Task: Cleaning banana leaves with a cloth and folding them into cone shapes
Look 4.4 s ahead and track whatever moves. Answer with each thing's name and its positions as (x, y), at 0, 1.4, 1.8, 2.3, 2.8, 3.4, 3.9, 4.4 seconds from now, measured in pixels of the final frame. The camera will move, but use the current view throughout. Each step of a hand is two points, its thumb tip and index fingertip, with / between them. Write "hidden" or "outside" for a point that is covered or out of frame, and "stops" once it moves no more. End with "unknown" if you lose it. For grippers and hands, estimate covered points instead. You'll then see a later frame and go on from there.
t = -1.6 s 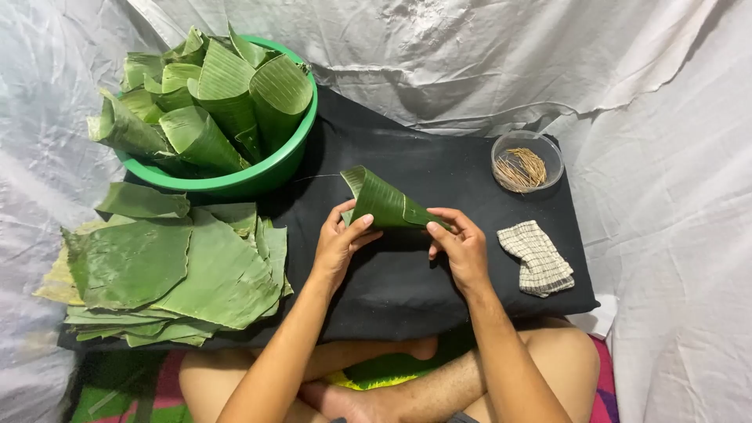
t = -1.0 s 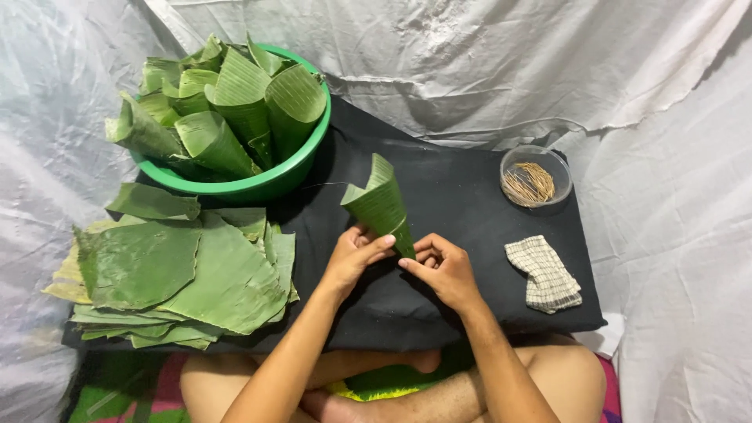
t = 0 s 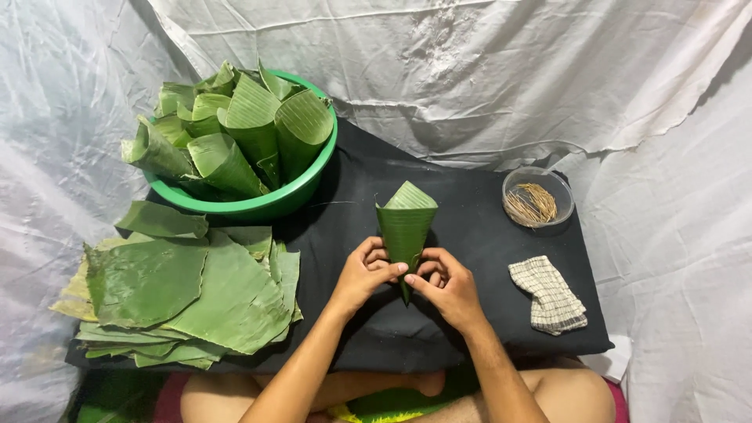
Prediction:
right hand: (411, 280)/(420, 258) (412, 277)/(417, 260) (417, 273)/(417, 262) (415, 273)/(420, 257) (414, 273)/(426, 247) (422, 273)/(423, 255) stops

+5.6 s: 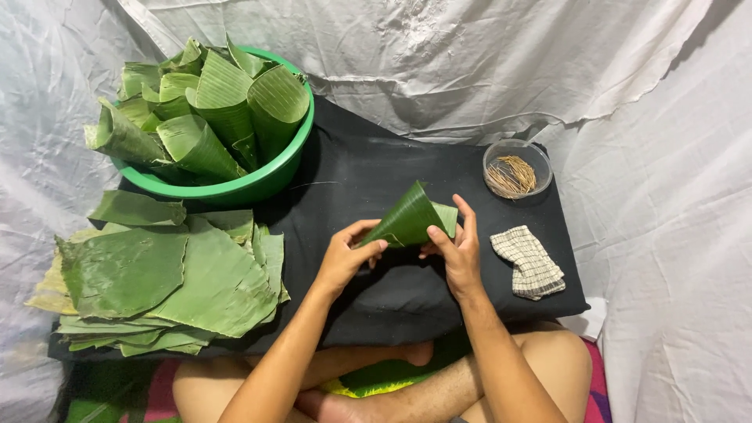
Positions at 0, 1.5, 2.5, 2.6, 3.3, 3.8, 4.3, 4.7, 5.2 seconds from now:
green banana leaf cone: (411, 221) (376, 231) (401, 248) (405, 243) (410, 262) (392, 224) (383, 204) (392, 212) (401, 224)
left hand: (385, 246)/(385, 223) (360, 219)/(364, 212) (390, 246)/(389, 229) (392, 249)/(392, 230) (384, 248)/(400, 241) (347, 214)/(363, 213) (371, 226)/(367, 207) (388, 247)/(381, 217) (387, 253)/(391, 228)
right hand: (432, 227)/(456, 198) (427, 226)/(410, 220) (419, 236)/(418, 223) (424, 232)/(423, 220) (453, 216)/(434, 221) (452, 214)/(437, 219) (407, 242)/(410, 234) (397, 249)/(401, 249) (418, 232)/(426, 216)

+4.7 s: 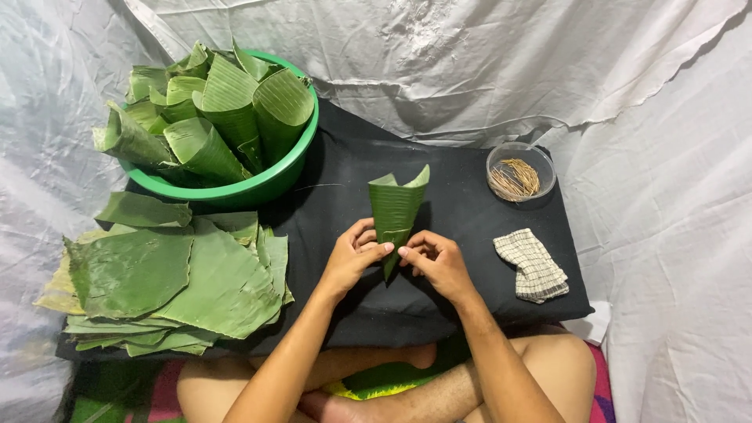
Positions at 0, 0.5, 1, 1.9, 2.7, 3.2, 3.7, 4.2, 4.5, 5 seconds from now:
green banana leaf cone: (396, 215) (404, 227) (408, 225) (412, 215) (407, 212) (409, 216) (412, 220) (410, 213) (401, 214) (390, 208)
left hand: (391, 250)/(385, 220) (390, 256)/(394, 231) (386, 248)/(390, 227) (385, 242)/(372, 213) (376, 230)/(376, 219) (371, 227)/(378, 226) (396, 249)/(386, 227) (393, 248)/(387, 232) (396, 253)/(389, 233) (396, 254)/(390, 232)
right hand: (401, 252)/(405, 252) (421, 235)/(430, 219) (438, 226)/(438, 216) (438, 226)/(434, 224) (428, 233)/(435, 217) (424, 237)/(425, 232) (425, 235)/(429, 222) (424, 235)/(446, 214) (413, 242)/(420, 238) (405, 250)/(411, 244)

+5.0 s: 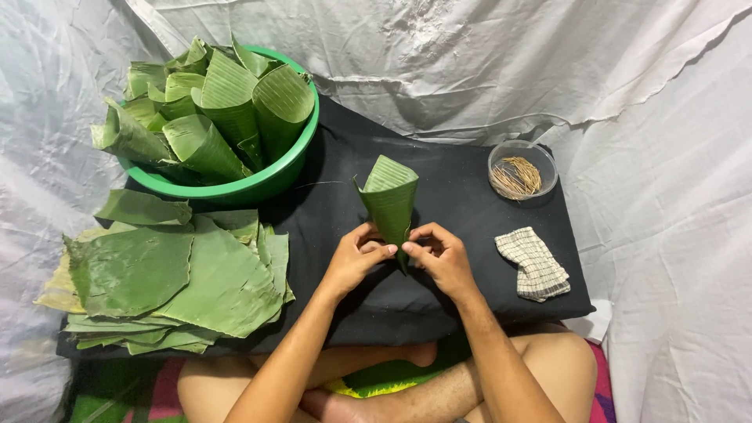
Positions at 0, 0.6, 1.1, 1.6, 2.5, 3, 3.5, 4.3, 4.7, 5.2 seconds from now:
green banana leaf cone: (391, 206) (395, 209) (392, 209) (396, 208) (379, 207) (383, 208) (396, 245) (392, 203) (409, 209) (418, 221)
right hand: (406, 247)/(412, 242) (404, 252)/(413, 247) (408, 243)/(413, 233) (409, 243)/(414, 236) (405, 252)/(408, 242) (404, 246)/(407, 226) (405, 247)/(409, 235) (402, 254)/(409, 242) (406, 245)/(421, 226) (428, 230)/(443, 206)

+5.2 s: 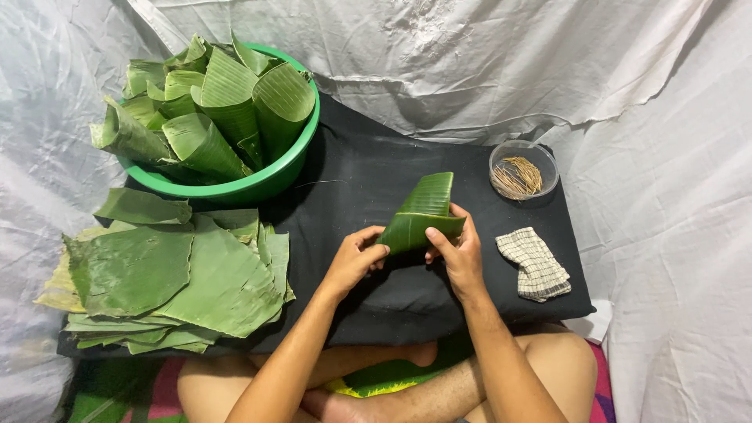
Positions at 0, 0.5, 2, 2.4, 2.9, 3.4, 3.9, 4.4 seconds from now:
green banana leaf cone: (418, 221) (414, 218) (386, 238) (393, 253) (400, 254) (413, 242) (407, 242) (398, 242)
left hand: (388, 250)/(396, 236) (370, 224)/(367, 216) (371, 223)/(363, 214) (384, 233)/(373, 226) (392, 241)/(377, 234) (397, 243)/(386, 236) (391, 238)/(392, 233) (385, 231)/(398, 239)
right hand: (428, 230)/(443, 206) (411, 240)/(423, 232) (409, 247)/(409, 231) (407, 249)/(404, 242) (412, 248)/(410, 239) (427, 235)/(425, 231) (431, 231)/(422, 226) (415, 240)/(410, 225)

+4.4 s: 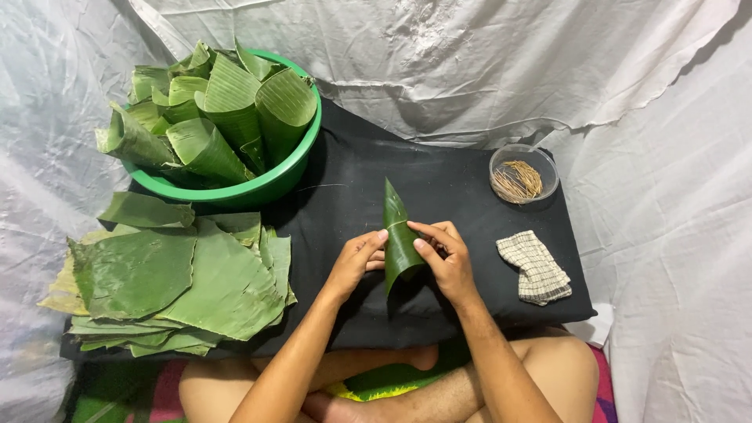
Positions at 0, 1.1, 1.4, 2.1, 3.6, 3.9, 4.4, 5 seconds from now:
green banana leaf cone: (399, 243) (393, 234) (394, 219) (402, 229) (407, 250) (394, 211) (376, 215) (401, 221)
left hand: (386, 232)/(399, 240) (381, 224)/(394, 225) (386, 236)/(390, 224) (398, 262)/(392, 223) (383, 234)/(385, 221) (365, 225)/(373, 214) (378, 231)/(370, 215) (393, 247)/(393, 223)
right hand: (416, 241)/(411, 226) (419, 239)/(417, 230) (423, 235)/(422, 225) (427, 235)/(424, 220) (462, 222)/(449, 226) (447, 225)/(440, 221) (407, 250)/(407, 250) (413, 240)/(416, 238)

